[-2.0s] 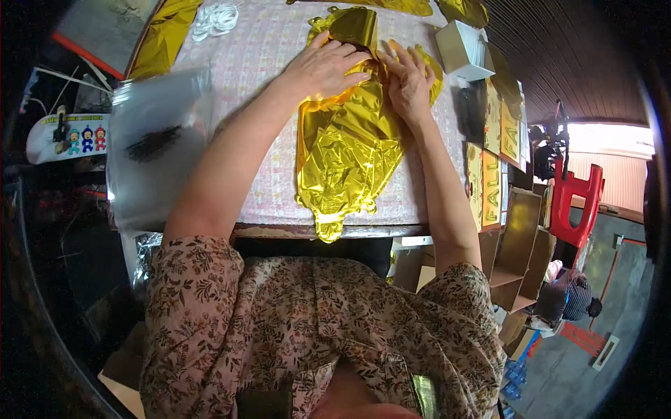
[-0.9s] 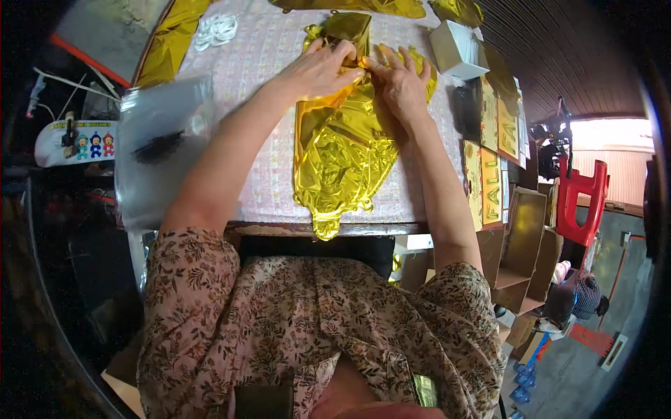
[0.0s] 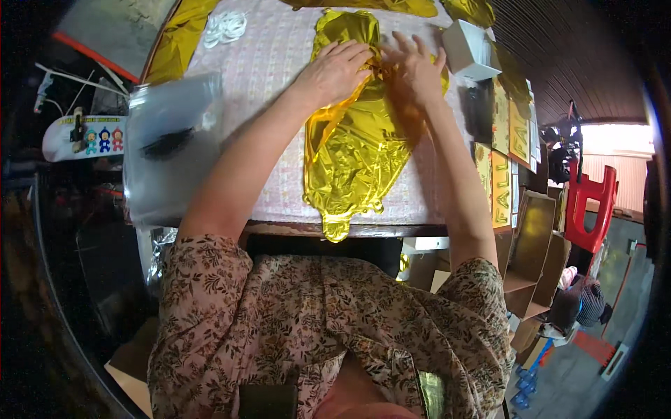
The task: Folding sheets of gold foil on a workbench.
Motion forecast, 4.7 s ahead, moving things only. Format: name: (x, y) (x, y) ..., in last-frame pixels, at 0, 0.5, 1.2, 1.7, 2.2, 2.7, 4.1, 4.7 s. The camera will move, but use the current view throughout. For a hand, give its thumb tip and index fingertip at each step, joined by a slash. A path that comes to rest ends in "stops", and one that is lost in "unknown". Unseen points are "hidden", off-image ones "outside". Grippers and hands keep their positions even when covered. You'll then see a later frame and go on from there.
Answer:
left hand: (365, 72)/(366, 51) (368, 74)/(368, 54) (368, 70)/(367, 49) (313, 74)/(316, 56) (316, 89)/(326, 63) (316, 89)/(345, 71) (346, 56)/(370, 44) (361, 62)/(381, 50)
right hand: (397, 64)/(377, 48) (400, 43)/(380, 22) (395, 84)/(373, 58) (392, 85)/(371, 57) (392, 84)/(371, 56) (392, 82)/(371, 55) (382, 83)/(363, 57) (384, 92)/(366, 67)

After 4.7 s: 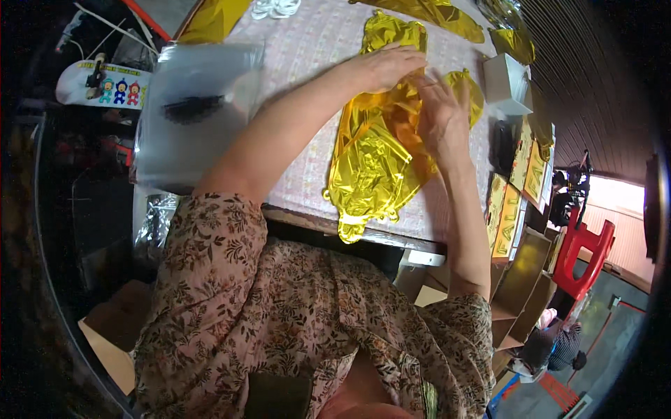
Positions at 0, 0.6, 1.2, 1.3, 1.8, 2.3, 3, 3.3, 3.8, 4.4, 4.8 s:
gold foil balloon: (384, 126) (394, 116) (395, 115) (391, 111) (389, 129) (386, 129) (386, 129) (385, 126) (381, 129) (383, 142) (392, 136)
left hand: (405, 72)/(426, 66) (416, 57)/(424, 50) (366, 51)/(368, 29) (364, 50)/(366, 29) (367, 39)/(377, 28) (366, 41)/(377, 28) (362, 78)/(378, 67) (354, 77)/(381, 71) (400, 63)/(415, 56) (410, 70)/(423, 64) (417, 72)/(424, 67)
right hand: (423, 108)/(412, 79) (361, 160)/(355, 125) (355, 159)/(352, 124) (363, 152)/(362, 117) (437, 124)/(444, 101) unknown

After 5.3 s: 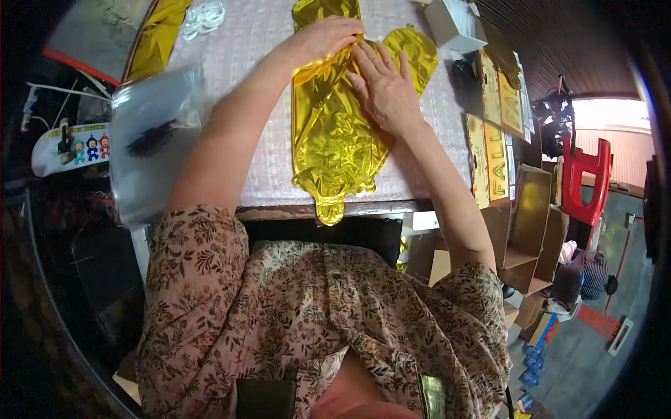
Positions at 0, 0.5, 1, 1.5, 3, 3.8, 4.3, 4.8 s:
gold foil balloon: (338, 105) (338, 104) (350, 103) (354, 103) (327, 102) (326, 103) (321, 109) (332, 106)
left hand: (353, 39)/(361, 29) (346, 41)/(361, 32) (346, 42)/(365, 31) (348, 41)/(365, 31) (348, 34)/(358, 29) outside (360, 41)/(352, 32) (365, 39)/(359, 27)
right hand: (349, 78)/(355, 48) (353, 79)/(359, 51) (414, 74)/(430, 81) (427, 64)/(430, 67) (325, 77)/(351, 50) (324, 76)/(352, 50) (321, 77)/(348, 49) (303, 131)/(296, 90)

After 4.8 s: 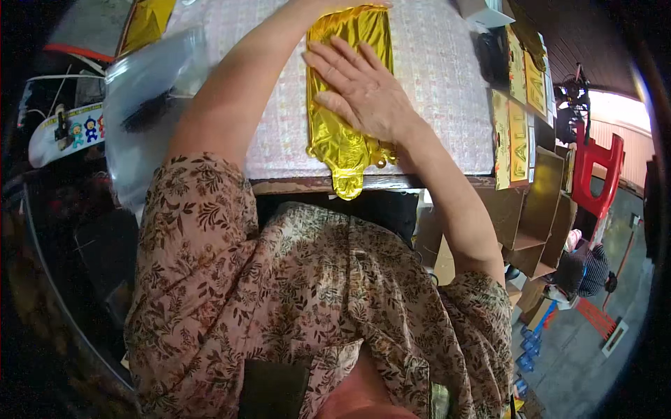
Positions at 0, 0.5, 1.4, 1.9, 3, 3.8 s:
gold foil balloon: (349, 71) (352, 70) (336, 66) (335, 56) stops
left hand: (384, 3)/outside (383, 8)/outside (376, 1)/outside outside outside outside
right hand: (318, 97)/(310, 52) (361, 92)/(347, 81) (319, 56)/(352, 23) (323, 55)/(357, 23) (327, 54)/(362, 19) (324, 56)/(336, 21)

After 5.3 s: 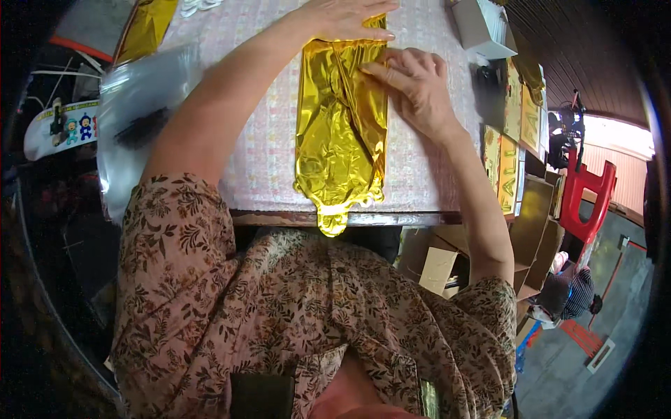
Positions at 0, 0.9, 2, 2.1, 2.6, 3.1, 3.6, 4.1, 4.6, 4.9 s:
gold foil balloon: (342, 103) (340, 89) (349, 20) (348, 23) (342, 22) (339, 24) stops
right hand: (394, 81)/(369, 63) (383, 75)/(358, 60) (373, 72)/(377, 66) (373, 68)/(376, 63) (377, 63)/(381, 49) (375, 63)/(376, 65) (374, 67)/(376, 68) (326, 38)/(354, 3) (330, 33)/(366, 12) (331, 33)/(367, 11)

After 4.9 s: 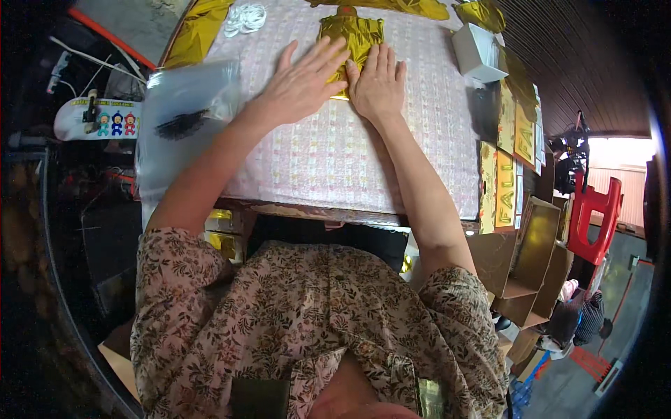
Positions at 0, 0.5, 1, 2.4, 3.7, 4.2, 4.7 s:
gold foil balloon: (350, 57) (356, 61) (355, 62) (350, 59) (351, 81) (344, 124) (344, 120)
right hand: (348, 64)/(378, 45) (379, 38)/(401, 27) (375, 30)/(388, 40) (345, 64)/(369, 41) (390, 101)/(390, 79) (370, 163)/(365, 147) (374, 163)/(376, 152)

